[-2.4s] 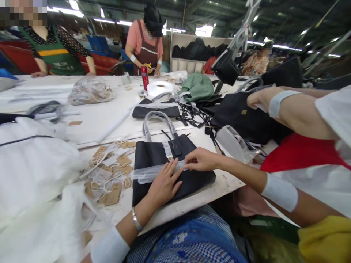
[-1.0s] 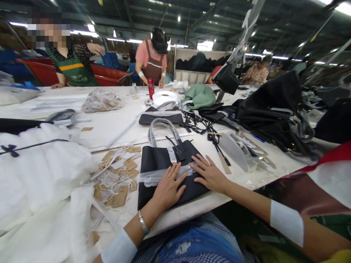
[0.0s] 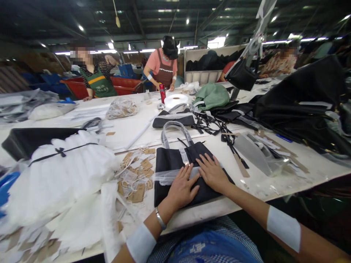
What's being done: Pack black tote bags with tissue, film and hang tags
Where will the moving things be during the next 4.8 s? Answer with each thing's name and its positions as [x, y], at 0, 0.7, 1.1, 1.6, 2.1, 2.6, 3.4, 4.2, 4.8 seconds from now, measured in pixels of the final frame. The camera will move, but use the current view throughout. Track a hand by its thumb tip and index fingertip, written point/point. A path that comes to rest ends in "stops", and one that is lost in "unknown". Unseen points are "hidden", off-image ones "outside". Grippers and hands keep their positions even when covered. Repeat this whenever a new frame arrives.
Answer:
left hand: [199, 188]/[201, 175] [185, 189]/[184, 173] [191, 188]/[191, 173] [172, 180]/[175, 174] [183, 180]/[186, 175] [196, 177]/[200, 169] [203, 168]/[203, 168] [206, 168]/[206, 169] [206, 168]/[208, 165]
right hand: [202, 168]/[198, 157] [213, 163]/[209, 152] [205, 175]/[198, 164] [197, 180]/[190, 174] [213, 173]/[208, 167] [210, 164]/[205, 160] [208, 167]/[211, 151] [207, 168]/[211, 151] [210, 166]/[213, 149]

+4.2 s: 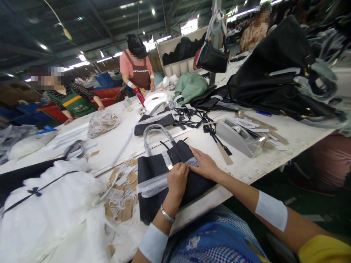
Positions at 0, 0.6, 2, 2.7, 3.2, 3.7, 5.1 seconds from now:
black tote bag with film-wrapped handles: [173, 178] [175, 177] [164, 182] [169, 179] [168, 175] [175, 180] [179, 187]
folded white tissue strip: [97, 237] [97, 237] outside [106, 201] [139, 166] stops
black leather hang tag: [174, 156] [174, 156] [174, 156] [174, 156] [174, 156] [174, 156] [194, 136]
left hand: [187, 166]/[188, 167] [186, 167]/[188, 163] [106, 232]/[99, 226] [97, 190]/[91, 176] [138, 164]/[135, 153] [144, 177]/[139, 167] [173, 146]/[175, 143]
right hand: [189, 165]/[190, 147] [191, 163]/[191, 145] [180, 186]/[172, 176] [172, 198]/[164, 194] [188, 164]/[185, 151] [192, 159]/[190, 149] [191, 135]/[190, 137]

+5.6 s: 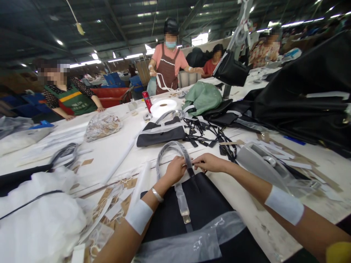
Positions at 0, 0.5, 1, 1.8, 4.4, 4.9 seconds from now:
black tote bag with film-wrapped handles: [195, 230] [194, 232] [194, 232] [195, 222] [188, 181] [188, 181]
black leather hang tag: [196, 164] [206, 171] [191, 173] [227, 151] hidden hidden
left hand: [188, 166]/[193, 163] [178, 180]/[182, 177] [185, 174]/[181, 168] [164, 190]/[168, 183] unknown
right hand: [196, 166]/[192, 169] [202, 175]/[197, 169] [184, 178]/[182, 172] [215, 153]/[214, 146] [151, 119]/[149, 118] [145, 120]/[146, 119]

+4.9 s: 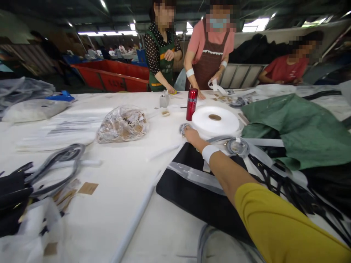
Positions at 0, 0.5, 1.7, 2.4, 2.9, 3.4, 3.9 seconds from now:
black tote bag with film-wrapped handles: [225, 256] outside outside outside outside outside outside
coiled film-wrapped shoulder strap: [185, 129] [236, 180] hidden hidden outside hidden hidden
right hand: [182, 134]/[183, 130] [247, 196]/[235, 188] unknown

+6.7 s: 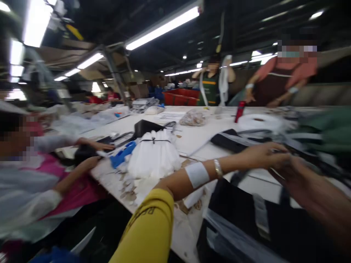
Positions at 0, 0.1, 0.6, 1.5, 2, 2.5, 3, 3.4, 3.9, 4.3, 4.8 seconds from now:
black tote bag with film-wrapped handles: [263, 230] [267, 249] outside [279, 262] outside outside outside [288, 262] [287, 261] [277, 259] outside
coiled film-wrapped shoulder strap: [280, 162] [278, 164] [301, 160] [349, 229] [350, 216] [350, 204] [350, 204] [350, 204] [343, 187] [308, 176] [304, 181]
left hand: [288, 158]/[292, 157] [290, 160]/[287, 162] [301, 146]/[287, 150] [280, 155]/[272, 162] [310, 146]/[299, 162] [283, 140]/[281, 146] [292, 143]/[276, 147] [282, 142]/[276, 145] [283, 144]/[278, 144] [299, 160]/[300, 158] [298, 174]/[300, 171]
right hand: [260, 144]/[255, 144] [283, 156]/[280, 157] [271, 166]/[263, 159] [311, 219]/[297, 210] [292, 152]/[290, 155] [297, 172]/[291, 161] [280, 169]/[280, 156] [300, 180]/[289, 173] [325, 186]/[323, 197] [307, 177]/[303, 181] [307, 178]/[306, 181]

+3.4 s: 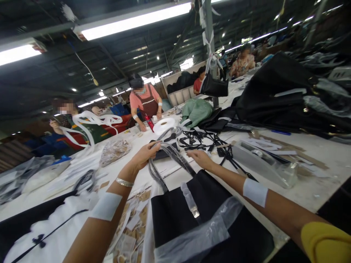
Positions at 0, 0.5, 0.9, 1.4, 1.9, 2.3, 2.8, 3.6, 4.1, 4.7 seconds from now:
black tote bag with film-wrapped handles: [204, 226] [205, 223] [200, 232] [198, 244] [200, 244] [201, 241] [203, 243] [206, 240] [206, 225] [198, 206]
coiled film-wrapped shoulder strap: [202, 153] [198, 147] [179, 159] [179, 163] [181, 165] [179, 167] [182, 168] [182, 183] [208, 158] [210, 160]
left hand: [162, 143]/[164, 145] [165, 143]/[166, 143] [174, 150]/[176, 146] [175, 161]/[178, 156] [177, 165]/[179, 160] [175, 161]/[175, 155] [178, 165]/[180, 160] [170, 164]/[170, 156] [167, 153]/[168, 149] [171, 158]/[170, 149]
right hand: [189, 154]/[185, 153] [197, 150]/[201, 155] [185, 155]/[185, 159] [186, 155]/[186, 157] [180, 173]/[179, 167] [183, 172]/[187, 170] [182, 172]/[184, 174] [186, 175]/[185, 178] [207, 161]/[208, 159] [185, 162]/[185, 159]

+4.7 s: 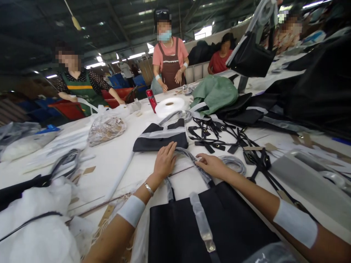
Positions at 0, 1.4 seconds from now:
black tote bag with film-wrapped handles: [211, 237] outside
left hand: [176, 155]/[177, 143] outside
right hand: [196, 163]/[195, 158] outside

